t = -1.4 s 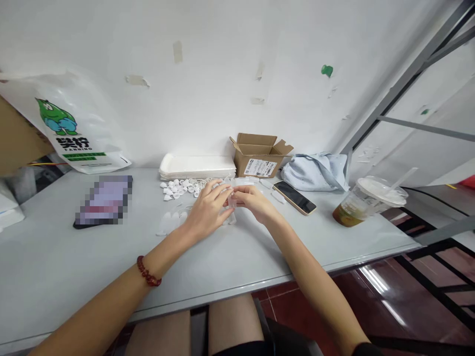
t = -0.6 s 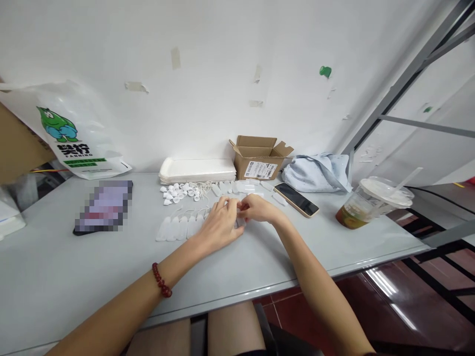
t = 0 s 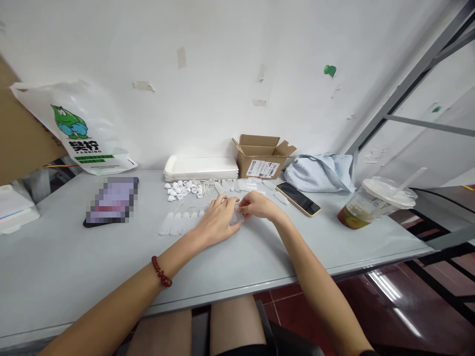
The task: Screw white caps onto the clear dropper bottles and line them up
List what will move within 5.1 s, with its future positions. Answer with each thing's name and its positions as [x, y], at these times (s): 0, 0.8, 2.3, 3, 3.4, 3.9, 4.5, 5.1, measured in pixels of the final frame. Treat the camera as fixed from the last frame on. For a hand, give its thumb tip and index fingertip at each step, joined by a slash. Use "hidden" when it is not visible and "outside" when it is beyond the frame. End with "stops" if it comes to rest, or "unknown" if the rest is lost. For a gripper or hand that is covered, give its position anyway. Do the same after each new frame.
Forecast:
clear dropper bottle: [166, 223] [166, 223] [156, 212] [158, 223] [161, 224] [160, 223] [161, 222] hidden
left hand: [239, 221]/[240, 206] [238, 213]/[236, 199] [167, 206]/[165, 199] [169, 218]/[171, 212] [164, 235]/[172, 211] [176, 237]/[175, 208] [183, 235]/[177, 205] [192, 232]/[180, 202]
right hand: [239, 212]/[243, 215] [236, 207]/[240, 214] [234, 209]/[239, 215] [234, 212]/[238, 215] [234, 212]/[238, 215] [225, 235]/[237, 195] [218, 234]/[235, 192] [206, 229]/[230, 192]

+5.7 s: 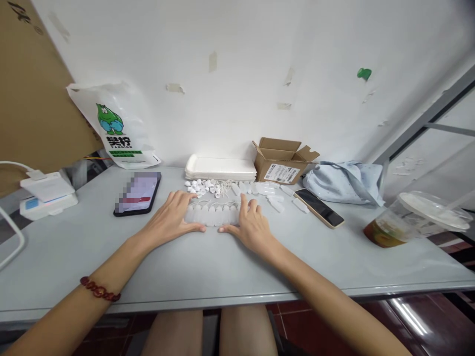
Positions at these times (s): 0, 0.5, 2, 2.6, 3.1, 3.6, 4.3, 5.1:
clear dropper bottle: hidden hidden hidden [272, 201] [268, 203] [271, 199] [264, 200] [244, 197]
white dropper cap: hidden hidden hidden hidden [225, 181] [222, 179] [223, 181] [237, 187]
left hand: [206, 227]/[198, 197] [188, 229]/[185, 198] [203, 189]/[204, 186] [223, 191]/[227, 193] [225, 180]/[226, 183] [219, 177]/[225, 177] [224, 178]/[224, 182] [239, 187]/[237, 190]
right hand: [219, 225]/[242, 194] [230, 223]/[248, 193] [274, 191]/[275, 189] [274, 209]/[276, 203] [273, 208]/[275, 208] [273, 203]/[274, 202] [267, 203]/[268, 202] [247, 201]/[248, 197]

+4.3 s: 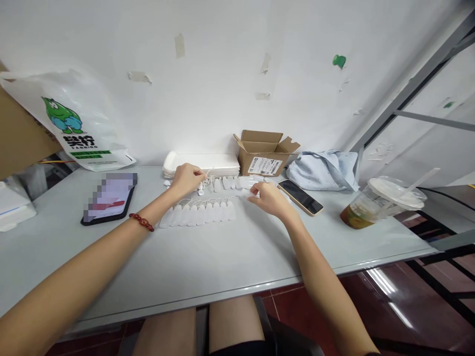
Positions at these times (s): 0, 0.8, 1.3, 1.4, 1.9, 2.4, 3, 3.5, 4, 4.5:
clear dropper bottle: [249, 194] [226, 193] [224, 198] [223, 198] [230, 197] [239, 204] [237, 209] stops
white dropper cap: [206, 178] [217, 184] [218, 192] [219, 190] hidden hidden hidden hidden hidden hidden
left hand: [205, 175]/[206, 179] [219, 185]/[218, 187] [221, 192]/[219, 192] [221, 193]/[220, 191] [231, 201]/[235, 186] [243, 213]/[245, 199] [242, 217]/[241, 202] [208, 181]/[209, 176] [192, 188]/[201, 188] [204, 188]/[212, 188]
right hand: [250, 198]/[252, 196] [229, 198]/[230, 194] [224, 203]/[224, 196] [223, 204]/[221, 191] [230, 195]/[231, 190] [236, 199]/[239, 202] [242, 206]/[240, 209] [249, 198]/[248, 202] [263, 191]/[257, 188] [263, 194]/[257, 189]

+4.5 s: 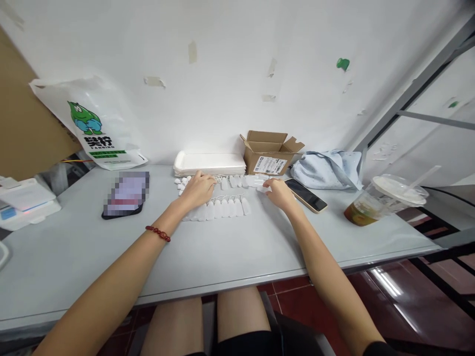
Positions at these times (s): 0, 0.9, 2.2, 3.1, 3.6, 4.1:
clear dropper bottle: [263, 189] [248, 185] [242, 186] [239, 191] [236, 189] [246, 196]
left hand: [213, 186]/[219, 186] [216, 190]/[235, 176] [228, 190]/[237, 184] [240, 187]/[239, 190] [235, 187]/[239, 186] [248, 201]/[251, 186]
right hand: [268, 192]/[262, 188] [246, 187]/[245, 183] [240, 191]/[241, 184] [236, 195]/[236, 188] [236, 192]/[233, 182] [243, 190]/[247, 189]

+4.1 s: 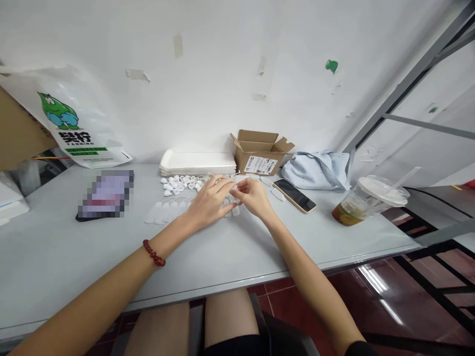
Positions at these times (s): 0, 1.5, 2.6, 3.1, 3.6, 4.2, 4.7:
clear dropper bottle: [235, 196] [240, 206] stops
clear dropper bottle: hidden hidden [244, 180] [220, 189] [218, 191] [221, 190] [221, 189]
white dropper cap: hidden hidden hidden [207, 183] [211, 185] [219, 182] [222, 178]
left hand: [236, 201]/[239, 185] [205, 188]/[216, 192] [186, 183]/[200, 170] [201, 194]/[211, 182] [207, 197]/[216, 186] [214, 209]/[226, 188] [214, 203]/[223, 183]
right hand: [231, 189]/[236, 188] [251, 192]/[244, 192] [245, 180]/[243, 174] [219, 192]/[227, 190] [219, 193]/[225, 190] [220, 193]/[219, 182] [221, 189]/[221, 183]

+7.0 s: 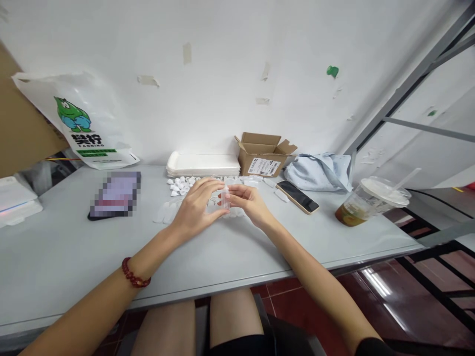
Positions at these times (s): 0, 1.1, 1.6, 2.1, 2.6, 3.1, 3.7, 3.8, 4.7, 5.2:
clear dropper bottle: [225, 199] [197, 218] [155, 245] [153, 242] stops
clear dropper bottle: hidden hidden hidden hidden hidden hidden hidden hidden [227, 181] [205, 183]
white dropper cap: hidden hidden hidden hidden hidden hidden hidden hidden [197, 170] [194, 179]
left hand: [229, 208]/[228, 188] [198, 226]/[199, 208] [155, 259]/[158, 231] [149, 258]/[160, 232] [148, 259]/[159, 229] [167, 200]/[171, 197] [193, 177]/[199, 180] [191, 176]/[196, 180] [190, 166]/[192, 170] [195, 176]/[192, 178]
right hand: [224, 196]/[224, 191] [196, 221]/[196, 210] [162, 251]/[161, 242] [170, 248]/[164, 227] [170, 249]/[161, 230] [208, 195]/[202, 197] [226, 183]/[217, 184] [226, 184]/[216, 185] [229, 178]/[223, 180] [210, 186]/[213, 185]

